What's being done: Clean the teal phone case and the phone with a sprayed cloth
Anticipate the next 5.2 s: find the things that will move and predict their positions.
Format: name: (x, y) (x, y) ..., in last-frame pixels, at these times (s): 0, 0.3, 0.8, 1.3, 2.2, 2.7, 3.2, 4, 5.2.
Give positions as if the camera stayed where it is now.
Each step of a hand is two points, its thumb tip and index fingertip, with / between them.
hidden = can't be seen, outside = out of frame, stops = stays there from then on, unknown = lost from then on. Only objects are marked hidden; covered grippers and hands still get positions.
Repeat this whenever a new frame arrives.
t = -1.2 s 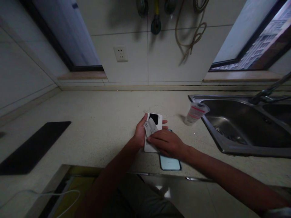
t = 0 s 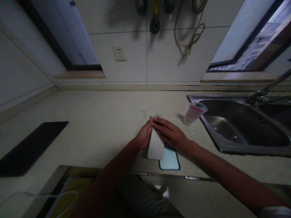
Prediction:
white smartphone: (156, 140) (156, 139) (154, 136) (154, 134) (153, 140) (149, 128) (144, 126) (150, 123) (148, 126)
small grey cloth: (156, 119) (155, 118) (154, 119) (156, 122) (155, 123) (146, 137) (151, 134) (162, 135) (163, 133)
left hand: (151, 115)/(162, 118) (150, 116)/(165, 120) (145, 114)/(163, 117) (145, 114)/(162, 118) (150, 115)/(164, 121) (140, 113)/(154, 112) (134, 112)/(147, 112) (140, 111)/(150, 117) (145, 113)/(151, 112)
right hand: (159, 133)/(152, 125) (158, 130)/(155, 121) (160, 132)/(153, 127) (160, 128)/(156, 121) (160, 129)/(155, 125) (150, 147)/(147, 147) (156, 142)/(154, 141) (162, 139)/(160, 138) (159, 127)/(160, 126)

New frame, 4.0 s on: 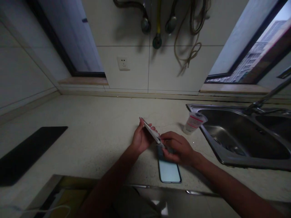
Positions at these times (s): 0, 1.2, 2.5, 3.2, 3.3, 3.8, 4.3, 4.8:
white smartphone: (151, 131) (149, 134) (159, 145) (160, 147) (157, 143) (150, 135) (148, 134) (148, 134)
small grey cloth: (163, 144) (164, 142) (152, 138) (153, 135) (149, 145) (159, 141) (160, 139) (161, 137)
left hand: (141, 119)/(151, 125) (146, 121)/(152, 120) (148, 123)/(165, 128) (150, 124)/(165, 129) (147, 122)/(163, 128) (136, 120)/(151, 121) (134, 122)/(148, 120) (134, 122)/(146, 121)
right hand: (163, 148)/(162, 147) (160, 136)/(161, 135) (155, 145)/(150, 144) (154, 144)/(149, 143) (152, 152)/(148, 152) (161, 153)/(159, 152) (162, 149)/(162, 150) (162, 147)/(162, 149)

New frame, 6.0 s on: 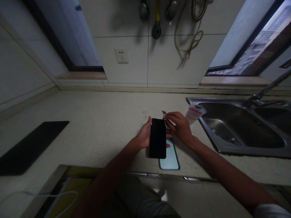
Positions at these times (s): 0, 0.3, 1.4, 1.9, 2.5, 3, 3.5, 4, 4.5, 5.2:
white smartphone: (158, 138) (158, 141) (151, 131) (150, 130) (150, 130) (149, 128) (151, 130) (154, 132) (156, 131) (151, 126)
teal phone case: (170, 152) (170, 152) (170, 152) (170, 152) (166, 151) (162, 135) (161, 138) (158, 135) (159, 134) (153, 129)
small grey cloth: (165, 116) (158, 120) (180, 123) (173, 127) stops
left hand: (151, 117)/(166, 124) (151, 117)/(166, 125) (140, 112)/(158, 115) (148, 116)/(156, 117) (150, 116)/(152, 122) (149, 114)/(149, 117) (152, 116)/(151, 117) (154, 116)/(148, 117) (149, 114)/(150, 116) (143, 112)/(143, 113)
right hand: (165, 121)/(161, 120) (161, 127)/(156, 125) (181, 120)/(182, 122) (166, 130)/(169, 128) (167, 129)/(167, 131) (166, 118)/(167, 117) (163, 119)/(161, 121) (154, 134)/(154, 116) (154, 135)/(154, 117) (153, 137)/(152, 132)

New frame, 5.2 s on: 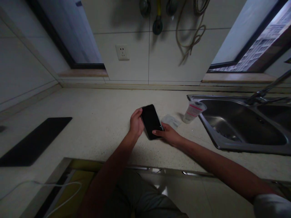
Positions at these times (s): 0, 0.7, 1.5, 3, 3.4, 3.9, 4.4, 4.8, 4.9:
white smartphone: (151, 122) (152, 130) (152, 132) (145, 125) stops
teal phone case: (152, 122) (152, 131) (152, 132) (145, 126) stops
small grey cloth: (170, 121) (170, 121) (170, 121) (170, 121) (168, 121) (166, 122) stops
left hand: (144, 108)/(143, 110) (149, 111)/(148, 113) (150, 114)/(148, 115) (146, 115)/(141, 114) (149, 118)/(140, 111) (152, 122)/(139, 112) (151, 122)/(139, 108) stops
right hand: (152, 133)/(152, 128) (155, 139)/(153, 133) (154, 140)/(153, 134) (163, 122)/(161, 120) (168, 121)/(164, 115) (165, 123)/(163, 118) stops

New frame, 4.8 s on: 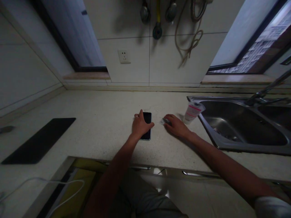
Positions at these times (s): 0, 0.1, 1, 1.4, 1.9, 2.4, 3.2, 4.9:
white smartphone: (145, 126) (146, 126) (146, 127) (147, 128) (150, 131) (150, 131) (149, 121) (150, 122)
teal phone case: (145, 127) (146, 127) (146, 128) (147, 129) (150, 131) (150, 132) (149, 121) (151, 122)
small grey cloth: (165, 121) (164, 121) (162, 122) (160, 122) (161, 126) (159, 124) (161, 126) hidden
left hand: (152, 123)/(141, 110) (152, 123)/(141, 111) (152, 123)/(142, 113) (153, 123)/(143, 113) (157, 125)/(147, 121) (156, 124)/(148, 126) (147, 110)/(145, 116) (145, 110)/(147, 117)
right hand: (165, 124)/(163, 119) (166, 124)/(163, 119) (165, 122)/(161, 122) (164, 121)/(160, 121) (162, 125)/(159, 119) (157, 132)/(152, 127) (157, 131)/(156, 131) unknown

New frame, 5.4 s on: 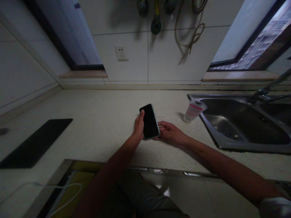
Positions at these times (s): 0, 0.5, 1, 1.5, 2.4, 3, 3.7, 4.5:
small grey cloth: (161, 128) (166, 133) (166, 130) (167, 132) (168, 131) (169, 132) (165, 129) (158, 132)
left hand: (145, 110)/(147, 117) (162, 123)/(149, 110) (155, 114)/(148, 113) (155, 114)/(149, 113) (160, 121)/(156, 119) (158, 128)/(157, 124) (152, 129)/(156, 119) (152, 131)/(160, 120)
right hand: (159, 134)/(155, 128) (162, 127)/(157, 121) (157, 135)/(151, 123) (162, 135)/(152, 122) (164, 130)/(157, 124) (164, 130)/(156, 124) (162, 131)/(155, 118) (161, 132)/(154, 126)

